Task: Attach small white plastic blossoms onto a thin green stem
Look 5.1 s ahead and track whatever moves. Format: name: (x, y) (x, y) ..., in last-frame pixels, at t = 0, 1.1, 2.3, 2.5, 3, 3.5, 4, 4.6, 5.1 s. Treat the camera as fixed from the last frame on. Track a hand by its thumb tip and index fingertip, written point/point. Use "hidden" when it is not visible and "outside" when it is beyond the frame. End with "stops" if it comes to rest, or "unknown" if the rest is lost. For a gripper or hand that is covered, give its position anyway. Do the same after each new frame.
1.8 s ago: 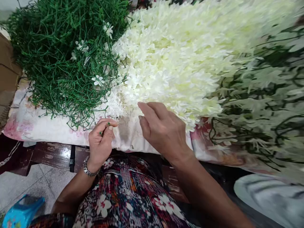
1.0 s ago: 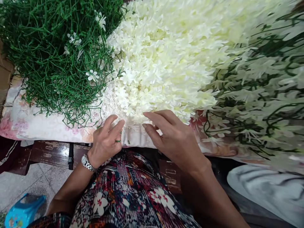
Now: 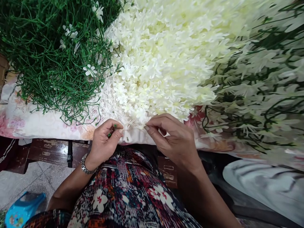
thin green stem: (112, 131) (104, 130) (108, 137) (101, 138) (101, 135) (101, 130) (125, 143) (118, 138) (115, 138)
small white plastic blossom: hidden hidden (124, 134) (123, 133) (119, 132) (118, 129) (130, 130) (128, 131) (127, 132)
left hand: (122, 130)/(123, 130) (114, 129)/(115, 129) (121, 132)/(128, 131) (116, 133)/(118, 127) (116, 134)/(116, 132) (116, 130)/(116, 128) (123, 139)/(134, 138) (122, 135)/(129, 136) (122, 135)/(128, 135)
right hand: (150, 127)/(147, 126) (152, 129)/(142, 123) (131, 138)/(128, 134) (132, 136)/(130, 136) (133, 144)/(124, 134) (136, 126)/(136, 127) (139, 131)/(134, 129) (137, 130)/(139, 135) (146, 130)/(147, 132)

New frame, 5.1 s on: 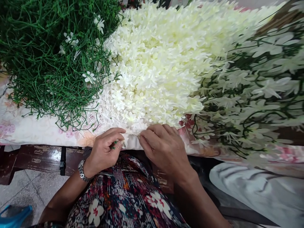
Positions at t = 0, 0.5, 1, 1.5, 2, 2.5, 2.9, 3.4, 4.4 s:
thin green stem: (113, 145) (120, 144) (104, 135) (106, 143) (106, 143) (113, 144) (122, 147) (122, 146) (120, 144)
small white plastic blossom: (126, 139) (129, 139) (123, 138) (124, 143) (125, 143) (130, 141) (133, 147) (133, 144) (129, 142)
left hand: (121, 142)/(126, 142) (125, 142)/(131, 142) (122, 137)/(124, 136) (122, 142)/(127, 140) (123, 143)/(125, 142) (122, 143)/(130, 139) (120, 149)/(133, 138) (125, 146)/(127, 148) (121, 142)/(125, 145)
right hand: (144, 137)/(145, 138) (141, 135)/(140, 136) (143, 140)/(139, 141) (133, 147)/(130, 150) (132, 147)/(128, 143) (133, 143)/(129, 139) (137, 149)/(131, 146) (137, 145)/(134, 144) (134, 142)/(129, 144)

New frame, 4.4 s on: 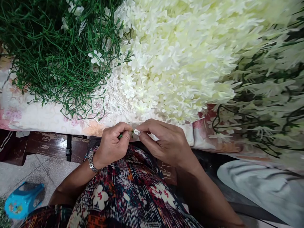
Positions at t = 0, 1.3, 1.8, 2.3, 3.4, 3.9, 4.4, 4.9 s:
thin green stem: (126, 134) (125, 135) (125, 134) (126, 134) (122, 138) (134, 144) (127, 133) (129, 136)
small white plastic blossom: (136, 132) (138, 133) (137, 131) (135, 130) (136, 136) (131, 144) (125, 154) (142, 158)
left hand: (128, 133)/(132, 135) (129, 134)/(133, 137) (129, 133)/(134, 136) (128, 133)/(134, 136) (126, 135)/(134, 132) (130, 144)/(139, 145) (128, 132)/(136, 134) (142, 138)/(150, 125)
right hand: (142, 133)/(137, 134) (147, 137)/(142, 135) (144, 135)/(138, 134) (141, 134)/(136, 133) (148, 143)/(143, 135) (140, 148)/(137, 145) (160, 129)/(159, 124) (164, 135)/(161, 134)

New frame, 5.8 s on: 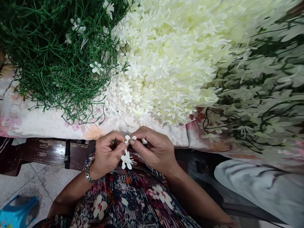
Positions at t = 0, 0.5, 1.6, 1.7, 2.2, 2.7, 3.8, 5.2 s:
thin green stem: (114, 143) (107, 140) (103, 135) (105, 137) (112, 147) (112, 145) (124, 142) (131, 143)
small white plastic blossom: (127, 160) (121, 151) (117, 147) (119, 149) (129, 159) (128, 160) (132, 145) (133, 158)
small white plastic blossom: (130, 139) (126, 138) (117, 133) (120, 134) (126, 138) (127, 142) (138, 138) (139, 145)
left hand: (127, 142)/(127, 146) (123, 139)/(122, 138) (116, 133)/(114, 132) (118, 135)/(116, 133) (123, 143)/(128, 141) (124, 142)/(127, 142) (123, 143)/(135, 131) (127, 142)/(129, 144)
right hand: (133, 141)/(130, 141) (134, 139)/(131, 135) (136, 138)/(132, 136) (132, 140)/(127, 139) (131, 140)/(128, 140) (131, 144)/(125, 142) (141, 137)/(139, 136) (143, 146)/(139, 142)

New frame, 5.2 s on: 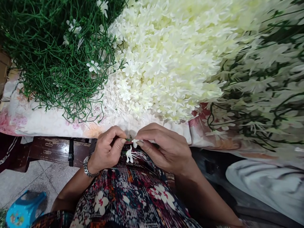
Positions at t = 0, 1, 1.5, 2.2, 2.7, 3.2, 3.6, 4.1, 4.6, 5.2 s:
thin green stem: (128, 140) (128, 138) (128, 137) (125, 137) (127, 138) (127, 137) (126, 136) (125, 135) stops
small white plastic blossom: (130, 155) (132, 148) (132, 146) (127, 152) (129, 150) (131, 148) (131, 149) (127, 150) (127, 149) (128, 148)
small white plastic blossom: (136, 142) (133, 138) (131, 136) (130, 136) (132, 137) (130, 135) (129, 134) (128, 134) (129, 133) (126, 131)
left hand: (124, 139)/(126, 141) (124, 138)/(129, 139) (125, 135)/(129, 138) (123, 136)/(127, 139) (125, 136)/(129, 140) (124, 135)/(128, 138) (124, 135)/(127, 138) (122, 134)/(127, 137) stops
right hand: (140, 143)/(135, 139) (137, 138)/(134, 139) (133, 136)/(132, 137) (137, 144)/(134, 133) (135, 138)/(132, 136) (134, 135)/(131, 136) (133, 135)/(131, 135) (135, 139)/(131, 134) (133, 136)/(130, 135) (130, 134)/(127, 134)

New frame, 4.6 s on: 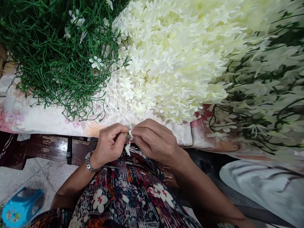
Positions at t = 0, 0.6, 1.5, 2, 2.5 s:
small white plastic blossom: (128, 149) (129, 148) (125, 152) (128, 159) hidden
small white plastic blossom: (131, 133) (128, 130) (130, 136) (142, 131) hidden
left hand: (125, 134)/(129, 138) (124, 132)/(127, 137) (129, 136)/(129, 139) (125, 132)/(128, 121) (118, 131)/(121, 121)
right hand: (135, 136)/(132, 135) (132, 134)/(129, 134) (137, 139)/(133, 138) (149, 135)/(144, 134) unknown

